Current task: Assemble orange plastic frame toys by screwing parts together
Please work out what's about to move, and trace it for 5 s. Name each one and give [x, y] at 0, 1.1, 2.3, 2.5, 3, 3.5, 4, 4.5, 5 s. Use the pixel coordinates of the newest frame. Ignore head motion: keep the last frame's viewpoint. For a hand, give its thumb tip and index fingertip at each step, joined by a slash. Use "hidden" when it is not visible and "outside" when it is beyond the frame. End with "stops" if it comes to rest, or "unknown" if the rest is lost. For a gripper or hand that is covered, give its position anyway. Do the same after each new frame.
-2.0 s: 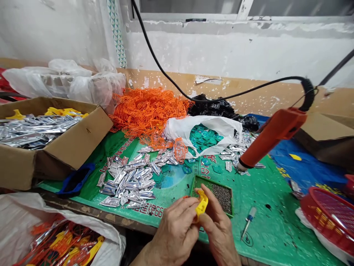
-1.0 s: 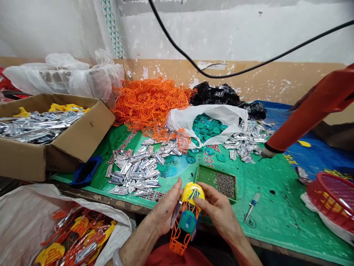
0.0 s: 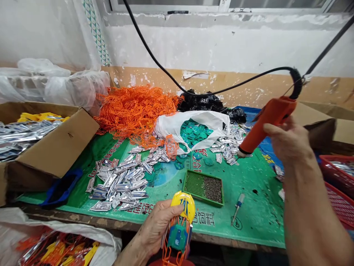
orange toy assembly with yellow top: [178, 231] [177, 227] [177, 225] [177, 225] [177, 225] [176, 224] [176, 225] [176, 227] [176, 223]
orange electric screwdriver: [265, 126] [213, 143] [217, 141] [227, 138] [221, 156] [222, 160] [228, 160] [229, 164] [222, 148]
left hand: [186, 206]/[187, 213] [184, 202]/[186, 208] [184, 199]/[185, 206] [184, 199]/[186, 206] [183, 198]/[184, 205] [183, 198]/[185, 204] [185, 198]/[185, 204] [186, 201]/[186, 207] [182, 196]/[184, 201]
right hand: [264, 121]/[274, 114] [195, 150]/[198, 151] [198, 148]/[201, 148] [206, 151]/[212, 138] [200, 173]/[208, 151] [195, 175]/[201, 159] [194, 177]/[197, 170] [192, 180]/[195, 166] [203, 154]/[209, 149]

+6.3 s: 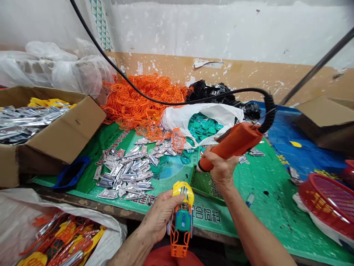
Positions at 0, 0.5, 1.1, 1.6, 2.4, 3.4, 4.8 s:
orange electric screwdriver: [231, 146] [271, 160] [264, 172] [254, 162] [244, 151] [230, 150] [264, 169]
right hand: [205, 151]/[210, 151] [225, 170]/[234, 150] [211, 180]/[225, 153] unknown

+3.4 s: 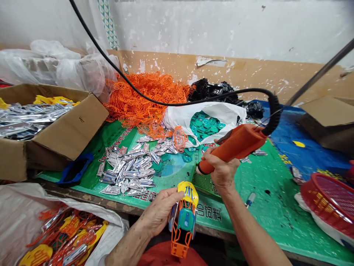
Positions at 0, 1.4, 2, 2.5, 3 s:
orange toy assembly with yellow top: [184, 218] [184, 220] [184, 221] [184, 224] [165, 217]
orange electric screwdriver: [232, 148] [268, 166] [264, 172] [270, 175] [275, 124]
left hand: [189, 192]/[193, 198] [189, 192]/[190, 197] [190, 192]/[190, 201] [189, 194]/[190, 202] [173, 189]/[177, 199]
right hand: [205, 153]/[210, 152] [209, 178]/[220, 151] [206, 181]/[211, 171] [209, 181]/[219, 162] [214, 179]/[244, 146]

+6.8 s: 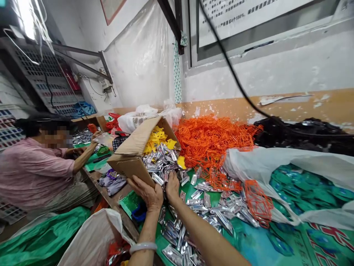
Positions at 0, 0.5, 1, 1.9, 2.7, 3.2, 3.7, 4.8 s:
cardboard box of parts: [141, 151] [147, 152] [146, 159] [144, 169] stops
heap of yellow and silver parts: [161, 155] [168, 164] [177, 176] [182, 183] stops
orange plastic frame: hidden hidden hidden hidden [260, 203] [255, 197] hidden outside
left hand: [154, 183]/[133, 175] [159, 189]/[137, 178] [163, 200]/[146, 188] [202, 242]/[190, 211] [262, 207]/[253, 202] [259, 195]/[250, 187] unknown

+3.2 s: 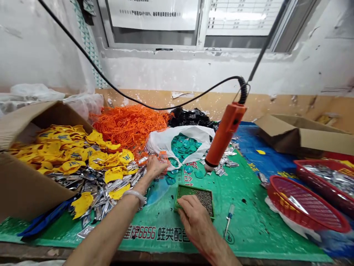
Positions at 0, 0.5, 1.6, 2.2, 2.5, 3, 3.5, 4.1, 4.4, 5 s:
orange plastic frame: [163, 161] hidden [162, 203] [163, 207] [161, 212] [161, 209] [164, 206] [163, 208] [161, 209] [165, 209]
teal plastic piece: hidden hidden [174, 201] [171, 199] [168, 201] [167, 198] [171, 205] [171, 209] [172, 212] [175, 213]
right hand: [182, 208]/[175, 205] [182, 197]/[177, 193] [170, 191]/[169, 193] [165, 200]/[170, 186] [167, 206]/[166, 193] [165, 204]/[165, 198] [172, 211]/[172, 196] [175, 214]/[169, 198] [170, 215]/[169, 200] [170, 218]/[172, 204]

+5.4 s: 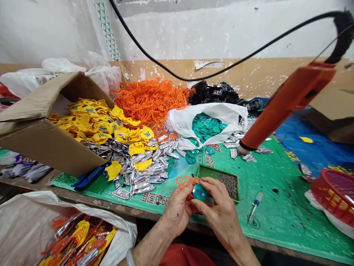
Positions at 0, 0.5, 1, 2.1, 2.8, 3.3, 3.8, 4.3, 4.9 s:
orange electric screwdriver: [284, 106] [284, 106] [284, 106] [284, 106] [254, 134] [230, 136] stops
orange plastic frame: [189, 186] [188, 188] [186, 191] [188, 199] [196, 204] stops
teal plastic piece: [199, 192] [198, 193] [194, 194] [188, 194] [196, 199] [196, 197] stops
left hand: [194, 184]/[197, 183] [193, 185]/[196, 185] [200, 197]/[198, 188] [191, 198]/[191, 189] [200, 201]/[198, 194] [198, 200]/[197, 191] stops
right hand: [195, 197]/[199, 183] [193, 198]/[195, 185] [195, 199]/[192, 189] [281, 149]/[326, 132] [222, 141]/[227, 132] [209, 141]/[214, 137] [209, 142]/[213, 140] [208, 142]/[213, 139] [208, 143]/[212, 142]

